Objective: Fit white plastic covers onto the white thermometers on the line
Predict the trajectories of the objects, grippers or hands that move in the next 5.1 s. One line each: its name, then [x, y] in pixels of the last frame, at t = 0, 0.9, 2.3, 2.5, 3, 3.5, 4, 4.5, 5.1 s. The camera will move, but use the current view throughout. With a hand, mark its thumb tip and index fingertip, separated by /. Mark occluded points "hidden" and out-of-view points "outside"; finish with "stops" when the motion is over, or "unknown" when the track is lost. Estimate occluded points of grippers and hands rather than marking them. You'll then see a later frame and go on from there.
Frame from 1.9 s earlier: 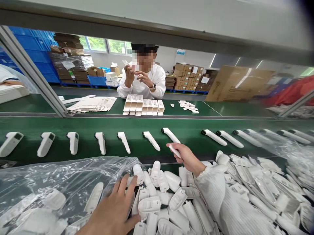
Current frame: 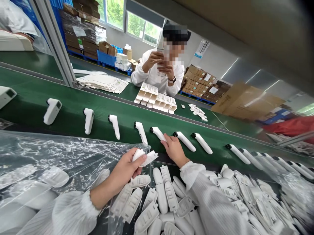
white plastic cover: [162, 138] [200, 153] [200, 153] [200, 153] hidden hidden hidden hidden hidden
white plastic cover: [138, 155] [156, 139] [178, 148] [178, 148] [178, 148] [178, 148] hidden hidden hidden
white plastic cover: [149, 158] [128, 154] [151, 139] [156, 147] [156, 147] [156, 147] hidden hidden hidden
white plastic cover: hidden hidden hidden [145, 177] [152, 157] [151, 139] [161, 144] [161, 144] hidden
white plastic cover: hidden hidden hidden hidden hidden hidden [120, 181] [138, 194] [158, 143]
left hand: [149, 154]/[143, 160] [147, 159]/[150, 154] [139, 187]/[147, 181] [138, 179]/[146, 181] [152, 164]/[149, 164] [116, 231]/[133, 196] outside/[132, 183] [140, 219]/[142, 201] outside/[142, 233]
right hand: [163, 141]/[164, 134] [158, 143]/[156, 135] [154, 138]/[155, 131] [157, 157]/[153, 149] [159, 156]/[157, 154] [151, 142]/[149, 134] [153, 177]/[145, 170] [152, 211]/[145, 190] [159, 148]/[156, 143]

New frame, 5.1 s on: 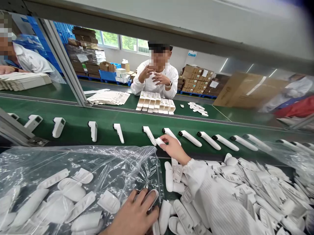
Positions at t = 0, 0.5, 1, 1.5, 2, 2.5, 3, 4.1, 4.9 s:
white plastic cover: hidden [148, 181] [163, 180] [161, 145] [152, 138] [154, 137] hidden hidden hidden
white plastic cover: hidden hidden hidden hidden [154, 161] [152, 156] [141, 140] hidden hidden
left hand: [153, 232]/[156, 215] [148, 185]/[148, 185] [163, 186]/[157, 188] [166, 181]/[159, 192] [153, 162]/[152, 155] [150, 157]/[150, 159] [149, 179]/[155, 164] [158, 208]/[164, 188] [159, 195]/[162, 178]
right hand: [161, 145]/[158, 141] [159, 140]/[158, 133] [168, 184]/[157, 175] [162, 146]/[164, 146] [153, 141]/[152, 136] [152, 148]/[152, 143] [142, 140]/[140, 137] outside [176, 225]/[166, 210]

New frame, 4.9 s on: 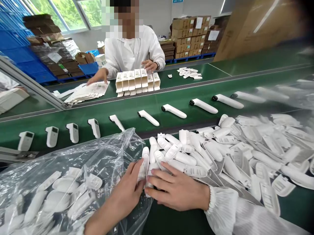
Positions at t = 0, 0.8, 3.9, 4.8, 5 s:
white plastic cover: hidden hidden hidden [129, 153] [154, 138]
left hand: [142, 177]/[146, 161] [148, 171]/[154, 153] [129, 199]/[135, 172] [137, 152]/[137, 153] [153, 146]/[156, 137]
right hand: [158, 201]/[147, 190] [159, 215]/[152, 195] [144, 188]/[138, 184] [175, 134]/[173, 133] [163, 142]/[161, 140]

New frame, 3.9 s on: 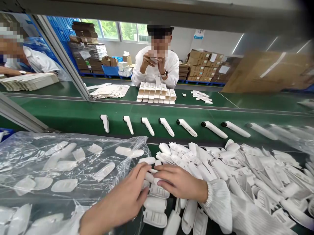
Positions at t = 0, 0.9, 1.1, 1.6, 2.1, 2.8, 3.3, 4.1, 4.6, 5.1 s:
white plastic cover: hidden [163, 146] [178, 142] [211, 122] [217, 127] [236, 122] [236, 122] [236, 122] [236, 122] hidden
white plastic cover: hidden hidden hidden [195, 130] [194, 123] [209, 130] [214, 127] [227, 128] [234, 129] hidden
white plastic cover: hidden hidden hidden hidden hidden [195, 145] [187, 142] [211, 127] [211, 128] hidden
white plastic cover: hidden hidden hidden hidden hidden hidden hidden [190, 133] [197, 128] [204, 129]
left hand: [145, 190]/[151, 169] [157, 151]/[155, 152] [170, 150]/[172, 143] [200, 134]/[197, 127] [195, 124]/[192, 124] [198, 146]/[199, 140] [196, 135]/[193, 137] [193, 127]/[191, 128] [195, 130]/[195, 127] [198, 146]/[200, 143]
right hand: [158, 185]/[152, 180] [188, 145]/[186, 144] [176, 150]/[173, 147] [211, 124]/[210, 123] [218, 129]/[214, 124] [210, 130]/[205, 126] [208, 127]/[205, 122] [212, 130]/[209, 127] [213, 130]/[210, 124] [205, 129]/[204, 129]

